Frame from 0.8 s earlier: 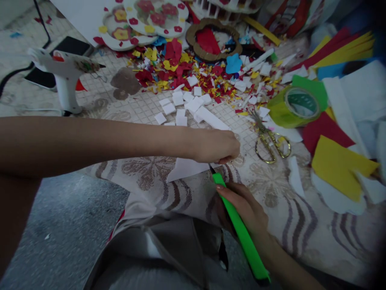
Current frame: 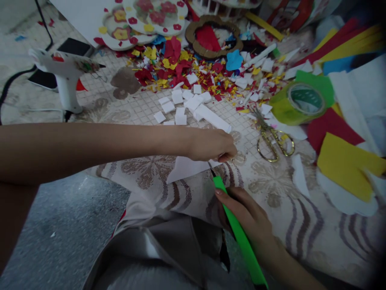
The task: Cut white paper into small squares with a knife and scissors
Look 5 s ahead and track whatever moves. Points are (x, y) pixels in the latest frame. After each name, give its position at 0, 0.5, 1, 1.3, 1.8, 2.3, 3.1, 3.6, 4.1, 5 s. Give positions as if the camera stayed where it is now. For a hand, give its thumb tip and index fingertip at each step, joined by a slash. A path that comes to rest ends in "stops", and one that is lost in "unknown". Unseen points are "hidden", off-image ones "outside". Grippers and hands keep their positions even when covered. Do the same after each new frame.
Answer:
green utility knife: (238, 230) (245, 236) (263, 241) (254, 235) (247, 225) (257, 237) (265, 240) (270, 239) stops
small white paper square: (215, 163) (215, 163) (214, 161) (215, 161) (215, 161) (214, 161) (213, 157) (212, 155) (209, 151) (200, 156)
left hand: (214, 154)/(218, 164) (213, 155)/(219, 164) (214, 155)/(221, 161) (215, 157)/(222, 159) (214, 156)/(222, 159) (215, 156)/(222, 159) (215, 157)/(220, 162) (212, 162)/(221, 163) (209, 157)/(217, 161) (197, 163)/(206, 168)
right hand: (227, 214)/(215, 194) (228, 222)/(220, 207) (239, 219)/(234, 208) (230, 213)/(223, 199) (224, 201)/(218, 188) (231, 213)/(227, 201) (238, 215)/(238, 205) (240, 213)/(242, 202) stops

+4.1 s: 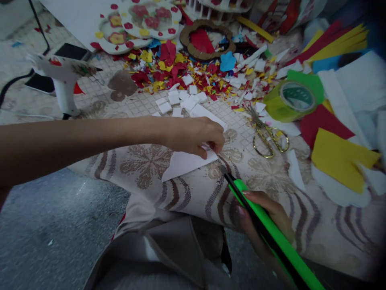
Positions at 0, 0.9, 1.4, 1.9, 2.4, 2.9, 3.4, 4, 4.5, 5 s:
green utility knife: (270, 232) (270, 233) (270, 234) (271, 233) (271, 232) (271, 231) (272, 229) (272, 223) (269, 218) (249, 207)
scalloped white paper piece: (186, 162) (186, 162) (186, 162) (186, 162) (186, 162) (186, 162) (186, 162) (199, 160) (201, 157) (194, 151)
small white paper square: (206, 149) (198, 154) (192, 154) (193, 154) (192, 154) (192, 157) (194, 161) hidden hidden hidden
left hand: (207, 154)/(214, 158) (195, 161)/(204, 165) (192, 160)/(203, 166) (193, 160)/(203, 167) (192, 160)/(205, 165) (192, 166)/(198, 163) (196, 165)/(196, 159) (197, 165)/(193, 162) (197, 165)/(194, 164) (197, 164)/(196, 166)

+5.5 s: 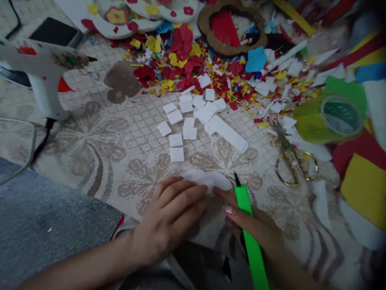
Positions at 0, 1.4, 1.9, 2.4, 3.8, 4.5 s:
green utility knife: (252, 242) (271, 242) (262, 251) (253, 259) hidden outside
scalloped white paper piece: (203, 180) (203, 180) (207, 184) (206, 186) (192, 204) (192, 204)
left hand: (202, 211)/(210, 201) (198, 217)/(211, 204) (196, 215)/(212, 205) (199, 216)/(215, 206) (205, 189)/(217, 193) (208, 195)/(215, 189)
right hand: (220, 206)/(210, 192) (238, 212)/(228, 202) unknown

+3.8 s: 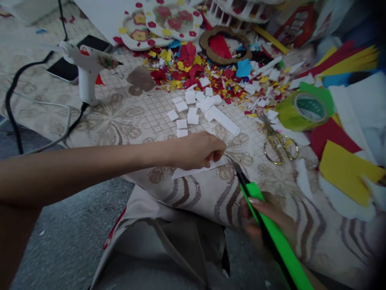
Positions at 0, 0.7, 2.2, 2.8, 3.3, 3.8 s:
green utility knife: hidden (237, 239) (231, 232) (230, 229) (227, 228) (226, 232)

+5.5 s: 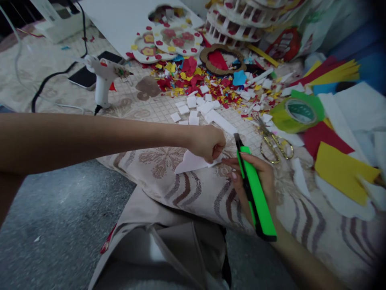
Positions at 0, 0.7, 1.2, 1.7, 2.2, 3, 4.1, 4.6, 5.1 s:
green utility knife: hidden (249, 189) (249, 189) (249, 189) (249, 190) (247, 190) (267, 230) (221, 223) (216, 219)
scalloped white paper piece: (197, 161) (200, 157) (202, 155) (202, 156) (203, 156) (200, 158) stops
left hand: (208, 159)/(212, 160) (209, 161)/(214, 156) (191, 163)/(199, 156) (196, 162)/(202, 156) (197, 162)/(201, 160) (197, 153)/(197, 161) (197, 158)/(203, 154) stops

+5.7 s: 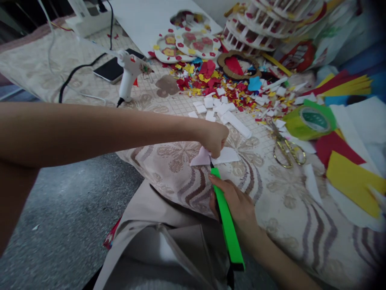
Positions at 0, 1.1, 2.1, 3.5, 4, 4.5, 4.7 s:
green utility knife: (226, 217) (267, 198) (255, 188) (254, 188) (254, 189) stops
left hand: (214, 155)/(218, 154) (214, 157)/(217, 153) (204, 157)/(209, 150) (201, 159)/(207, 158) (198, 162)/(204, 156) (201, 161)/(207, 158) (201, 161)/(205, 157)
right hand: (215, 195)/(209, 179) (242, 182)/(250, 164) (234, 174)/(237, 159) stops

